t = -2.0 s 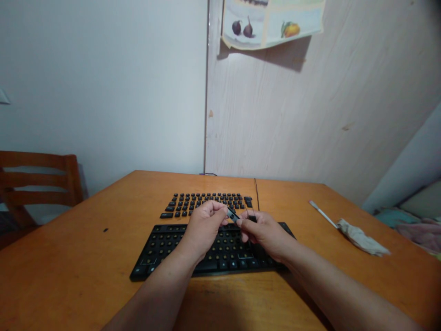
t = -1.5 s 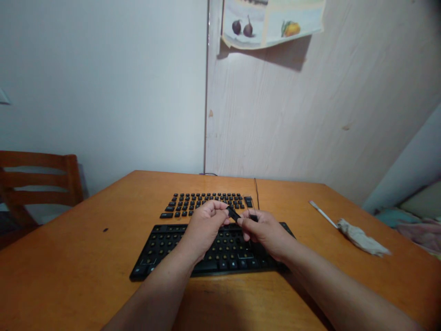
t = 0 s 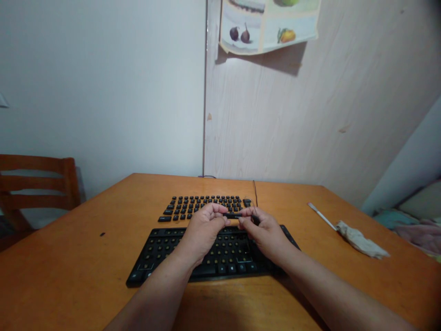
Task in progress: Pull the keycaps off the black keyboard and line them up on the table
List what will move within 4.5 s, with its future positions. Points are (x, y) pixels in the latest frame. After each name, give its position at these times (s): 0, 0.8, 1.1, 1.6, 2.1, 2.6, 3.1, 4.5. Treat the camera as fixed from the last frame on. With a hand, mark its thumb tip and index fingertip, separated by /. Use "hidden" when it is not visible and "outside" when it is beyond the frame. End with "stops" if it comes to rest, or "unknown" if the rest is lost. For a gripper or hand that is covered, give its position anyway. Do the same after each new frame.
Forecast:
wire keycap puller with black handle: (255, 220) (255, 219) (256, 220) (254, 221) (260, 207) (256, 209) stops
long black keycap: (233, 215) (233, 217) (233, 216) (233, 218) (242, 209) (241, 213) stops
left hand: (229, 219)/(228, 212) (229, 217)/(227, 212) (228, 217)/(226, 212) (229, 217)/(227, 213) (219, 207)/(217, 206) (217, 206)/(216, 207) stops
right hand: (241, 219)/(241, 221) (242, 216)/(239, 217) (241, 220)/(239, 213) (242, 223)/(240, 220) (251, 210)/(250, 210) (250, 215)/(249, 214) stops

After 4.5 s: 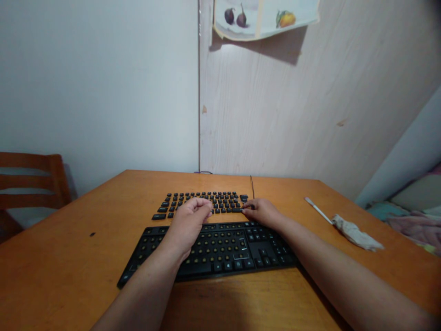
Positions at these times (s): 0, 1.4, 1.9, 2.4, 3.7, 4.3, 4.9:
wire keycap puller with black handle: (251, 207) (257, 197) (280, 198) (275, 208) (286, 198) (278, 205) (276, 207)
left hand: (212, 204)/(213, 206) (213, 203)/(210, 201) (207, 200)/(203, 197) (191, 194)/(190, 192) (150, 207)/(153, 210) (155, 206)/(158, 211) (156, 207)/(159, 212)
right hand: (244, 212)/(243, 210) (248, 199)/(248, 201) (277, 188)/(268, 196) (270, 202)/(259, 206) (286, 194)/(281, 197) (272, 200)/(269, 204) (271, 201)/(268, 206)

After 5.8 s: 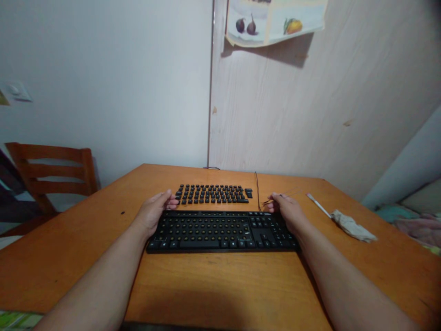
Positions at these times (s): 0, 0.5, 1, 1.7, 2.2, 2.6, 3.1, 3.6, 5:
wire keycap puller with black handle: (277, 198) (277, 199) (269, 198) (254, 195) (189, 207) (168, 213) (168, 221) (164, 228) (167, 228)
left hand: (173, 192)/(176, 198) (173, 191)/(176, 198) (170, 190)/(175, 199) (151, 187)/(161, 195) (158, 189)/(167, 197) (159, 189)/(168, 197) (160, 188)/(169, 198) (161, 188)/(170, 198) (164, 190)/(174, 199)

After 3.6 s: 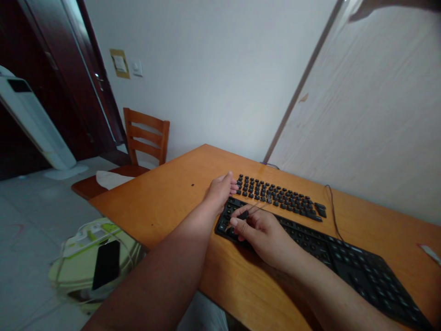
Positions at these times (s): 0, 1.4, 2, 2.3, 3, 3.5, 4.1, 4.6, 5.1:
wire keycap puller with black handle: (243, 215) (239, 215) (238, 219) (239, 218) (236, 221) (237, 221) (240, 218) (247, 213) (259, 206)
small black keycap: (222, 227) (222, 227) (222, 227) (222, 227) (222, 227) (222, 227) (222, 229) (228, 225) (237, 214)
left hand: (232, 171)/(236, 183) (234, 174)/(238, 185) (235, 175)/(239, 186) (236, 176)/(239, 187) (238, 176)/(240, 187) (238, 177)/(240, 187) (238, 178)/(240, 188) (238, 178)/(240, 188) (242, 179)/(241, 187)
right hand: (232, 220)/(232, 222) (230, 222)/(230, 223) (228, 226)/(229, 225) (229, 224)/(229, 226) (228, 228)/(227, 225) (228, 226)/(227, 227) (229, 224)/(228, 228) (235, 217)/(235, 225) (244, 206)/(243, 213)

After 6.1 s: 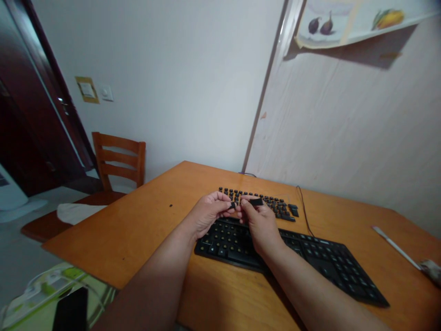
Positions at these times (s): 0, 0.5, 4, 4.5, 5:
wire keycap puller with black handle: (255, 202) (259, 206) hidden hidden (243, 197)
small black keycap: (233, 205) (228, 203) (215, 210) stops
right hand: (243, 200)/(241, 199) (250, 198)/(243, 206) (220, 211)/(222, 215) (220, 210)/(222, 215) (239, 189)/(234, 197)

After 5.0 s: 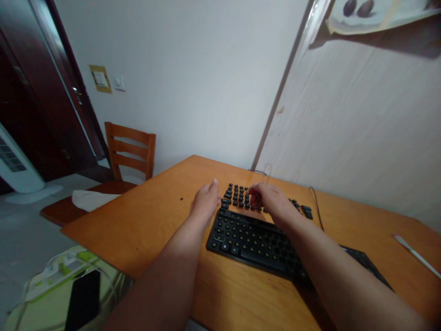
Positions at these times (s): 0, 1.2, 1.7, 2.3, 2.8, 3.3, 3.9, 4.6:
wire keycap puller with black handle: (257, 195) (240, 226) (236, 229) (234, 231) (232, 233) (237, 231) (243, 221) (262, 205)
small black keycap: (225, 246) (225, 246) (225, 246) (225, 246) (225, 246) (224, 248) (229, 241) (244, 210)
left hand: (216, 181)/(220, 193) (225, 185)/(227, 195) (226, 185)/(227, 196) (227, 186)/(228, 198) (228, 188)/(228, 199) (230, 191)/(229, 199) (231, 193)/(229, 199) (247, 203)/(246, 206)
right hand: (254, 186)/(247, 195) (230, 237)/(234, 231) (229, 240)/(230, 236) (229, 240)/(230, 239) (226, 245)/(227, 244) (227, 241)/(231, 246) (229, 230)/(237, 235) (248, 205)/(248, 208)

